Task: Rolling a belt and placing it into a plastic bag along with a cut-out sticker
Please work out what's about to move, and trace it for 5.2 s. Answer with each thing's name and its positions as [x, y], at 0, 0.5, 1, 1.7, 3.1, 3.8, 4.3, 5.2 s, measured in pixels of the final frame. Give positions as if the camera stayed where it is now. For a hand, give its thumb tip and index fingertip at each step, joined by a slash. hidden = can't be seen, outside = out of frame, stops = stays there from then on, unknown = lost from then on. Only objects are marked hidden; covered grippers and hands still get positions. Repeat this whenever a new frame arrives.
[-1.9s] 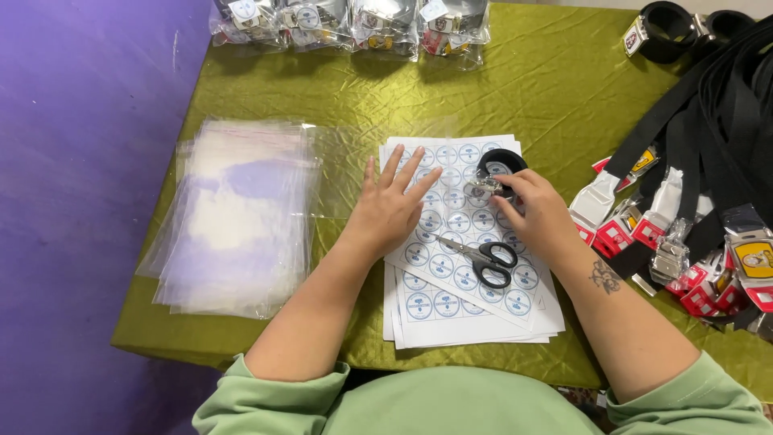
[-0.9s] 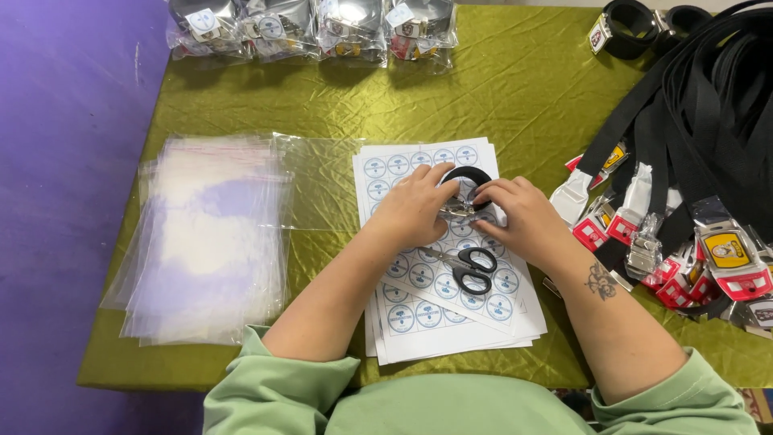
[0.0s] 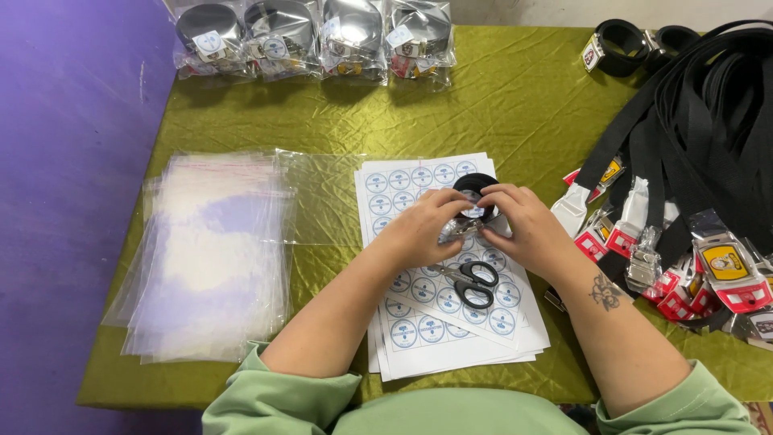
rolled black belt with metal buckle: [475, 199] [476, 199] [475, 200] [471, 199] [472, 203] [473, 193] [489, 190] [483, 183]
clear plastic bag: [341, 199] [341, 199] [341, 199] [341, 199] [349, 171] [391, 137] [420, 134] [419, 172]
left hand: [462, 242]/[470, 206] [469, 231]/[460, 188] [472, 231]/[455, 200] [431, 217]/[407, 178] [393, 196]/[406, 180] [407, 204]/[432, 162] [436, 210]/[471, 179] [481, 279]/[447, 217]
right hand: [483, 231]/[481, 209] [481, 232]/[482, 215] [484, 236]/[485, 213] [476, 241]/[481, 205] [483, 225]/[490, 217] [484, 214]/[488, 205] [487, 207]/[496, 202] [486, 205]/[493, 199]

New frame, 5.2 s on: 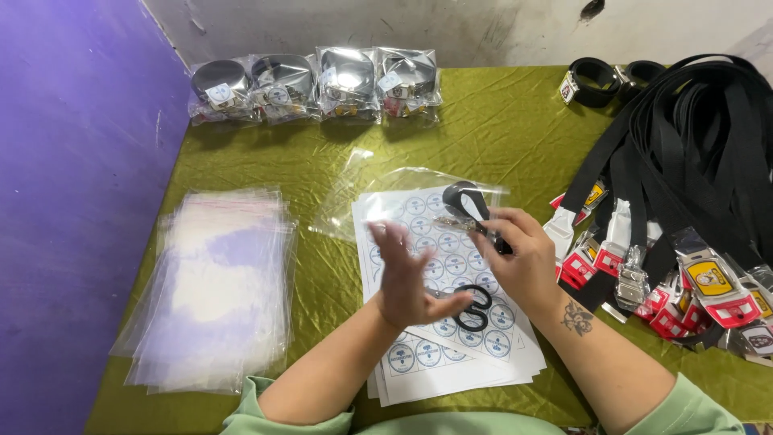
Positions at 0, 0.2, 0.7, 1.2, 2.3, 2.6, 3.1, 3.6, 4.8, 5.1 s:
rolled black belt with metal buckle: [470, 210] [463, 213] [452, 220] [463, 210] [441, 224] [432, 222] [439, 221] [434, 215] [454, 216] [447, 219]
clear plastic bag: [405, 203] [401, 205] [399, 205] [419, 184] [426, 211] [437, 220] [463, 226] [474, 242] [489, 245] [483, 248]
left hand: [470, 301]/[433, 243] [418, 216]/[384, 176] [443, 249]/[467, 217] [484, 327]/[463, 323] [381, 218]/[430, 203] [405, 224]/[437, 204] [396, 220]/[419, 192] [425, 229]/[429, 200] [422, 231]/[431, 206] [435, 235]/[441, 212]
right hand: [474, 231]/[480, 225] [467, 233]/[474, 226] [458, 241]/[463, 234] [469, 238]/[475, 226] [448, 264]/[446, 242] [453, 266]/[441, 250] [451, 259]/[451, 236] [451, 262]/[445, 227] [460, 256]/[460, 236] [454, 258]/[448, 232]

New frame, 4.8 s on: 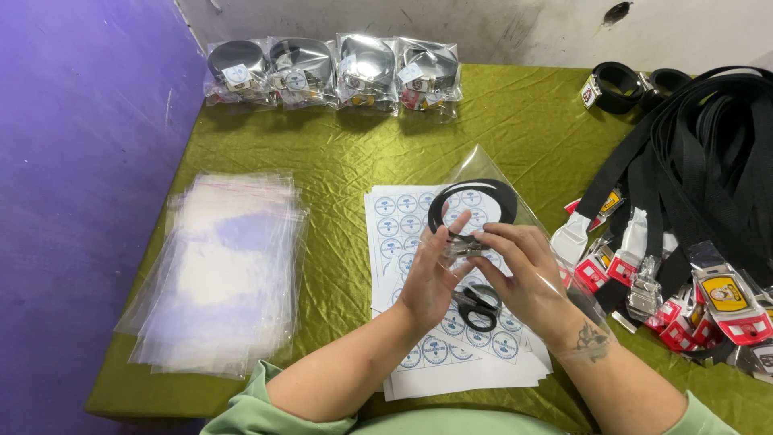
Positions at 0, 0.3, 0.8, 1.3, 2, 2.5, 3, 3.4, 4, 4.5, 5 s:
rolled black belt with metal buckle: [471, 214] [463, 216] [390, 186] [380, 173] [402, 188] stops
clear plastic bag: [505, 245] [498, 248] [435, 197] [427, 163] [451, 182] stops
cut-out sticker with blue logo: hidden hidden hidden hidden hidden hidden [433, 247] [450, 258] [460, 258] [462, 244] [528, 205]
black-handled scissors: [472, 306] [472, 306] [472, 306] [472, 306] [472, 306] [469, 303] [480, 287] [470, 302] stops
left hand: [438, 227]/[447, 203] [450, 232]/[456, 210] [385, 196]/[387, 185] [352, 187]/[362, 184] [391, 197]/[398, 176] [407, 279]/[406, 251] [420, 245]/[424, 237] [434, 254]/[441, 242] [450, 254]/[448, 252] [447, 246]/[447, 249] [427, 226]/[424, 218]
right hand: [475, 255]/[477, 234] [469, 256]/[465, 230] [525, 231]/[497, 204] [496, 126]/[474, 126] [534, 206]/[546, 192] [490, 316]/[487, 300] [497, 300]/[496, 283] [466, 275]/[464, 258] [467, 261]/[466, 249] [470, 251]/[467, 253] [536, 215]/[538, 210]

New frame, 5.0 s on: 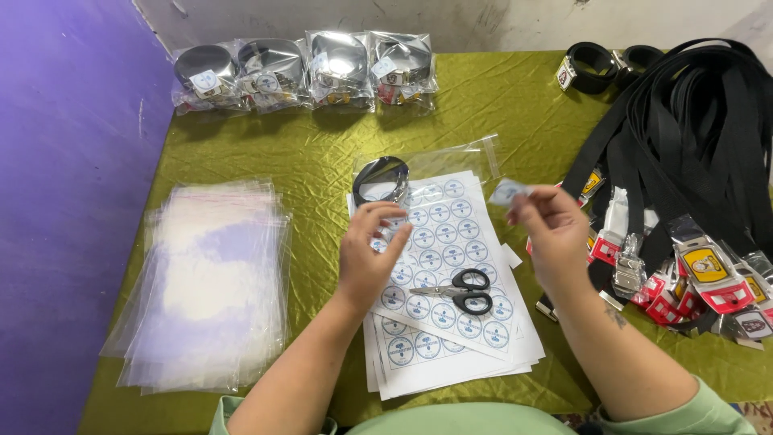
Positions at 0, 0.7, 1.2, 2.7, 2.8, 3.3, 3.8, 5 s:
rolled black belt with metal buckle: [380, 185] [380, 185] [380, 185] [396, 195] stops
clear plastic bag: [426, 173] [426, 173] [426, 173] [442, 200] [441, 199] [443, 200] [444, 202] [441, 206]
cut-out sticker with blue logo: [508, 193] [520, 138] [505, 188] [408, 211] [403, 208] [389, 206] [387, 212] [386, 216]
left hand: [409, 223]/[406, 215] [375, 226]/[359, 189] [365, 222]/[357, 189] [410, 235]/[378, 189] stops
right hand: [517, 203]/[518, 198] [526, 141]/[522, 140] [514, 192]/[511, 188] [418, 211]/[417, 209] [414, 202]/[413, 212] [404, 211]/[402, 200] [401, 210]/[393, 199] [418, 218]/[404, 207]

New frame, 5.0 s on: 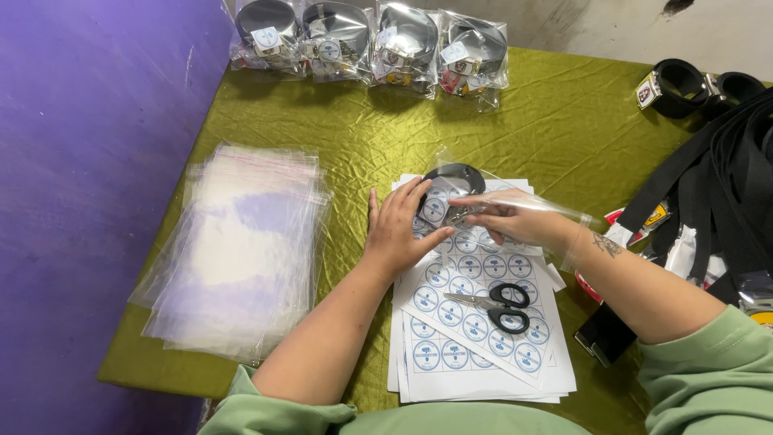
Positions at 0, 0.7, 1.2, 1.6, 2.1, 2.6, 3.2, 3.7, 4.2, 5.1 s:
rolled black belt with metal buckle: [453, 192] [452, 193] [452, 193] [454, 192] [435, 191] [444, 197] [439, 196] [471, 216] [462, 224] [455, 226]
clear plastic bag: [504, 211] [502, 210] [503, 211] [504, 207] [490, 195] [495, 175] [488, 168] [509, 155] [491, 169] [467, 213]
left hand: [454, 230]/[430, 182] [456, 242]/[432, 180] [449, 240]/[433, 181] [446, 235]/[431, 184] [442, 221]/[411, 178] [440, 200]/[431, 189] [448, 155]/[445, 156] [424, 164]/[426, 165] [422, 191]/[421, 187] [412, 189]/[411, 197]
right hand: [468, 218]/[453, 203] [464, 218]/[446, 208] [463, 216]/[441, 207] [501, 215]/[478, 196] [584, 268]/[574, 260] [520, 227]/[509, 223] [503, 208]/[501, 213] [558, 188]/[557, 192] [533, 198]/[529, 199] [528, 206]/[524, 202]

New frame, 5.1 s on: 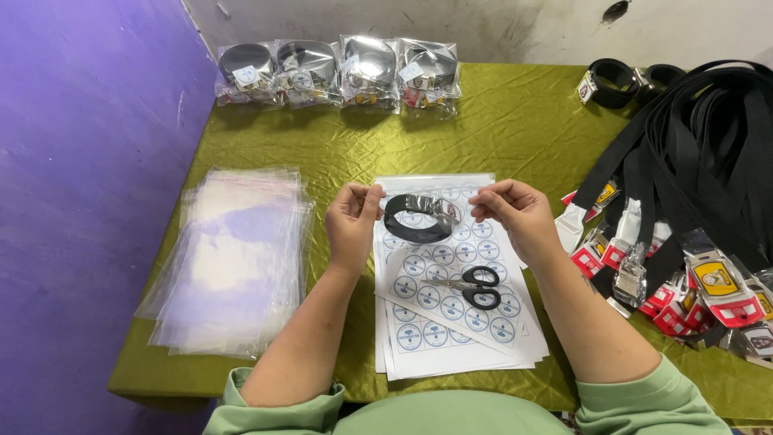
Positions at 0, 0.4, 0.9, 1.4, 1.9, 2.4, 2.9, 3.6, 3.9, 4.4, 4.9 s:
rolled black belt with metal buckle: [420, 217] [421, 200] [426, 233] [444, 221] [446, 199] [415, 194] [425, 209] [444, 210] [440, 210] stops
clear plastic bag: [432, 208] [427, 201] [430, 220] [448, 208] [462, 187] [431, 184] [438, 210] [445, 214] [441, 216] stops
left hand: [377, 188]/[379, 196] [378, 188]/[379, 201] [378, 189]/[380, 202] [372, 197]/[413, 190] [421, 220]/[422, 195] [384, 198]/[394, 178] [394, 204]/[414, 190] [417, 206]/[422, 211] [415, 209]/[413, 209] [417, 208]/[410, 207] [411, 204]/[412, 200]
right hand: [481, 194]/[478, 191] [485, 190]/[480, 194] [492, 187]/[486, 198] [516, 182]/[506, 190] [535, 181]/[524, 183] [503, 198]/[493, 215] [499, 191]/[464, 201] [469, 207]/[459, 203] [457, 212]/[451, 203] [450, 222]/[452, 210] [449, 221]/[451, 204]

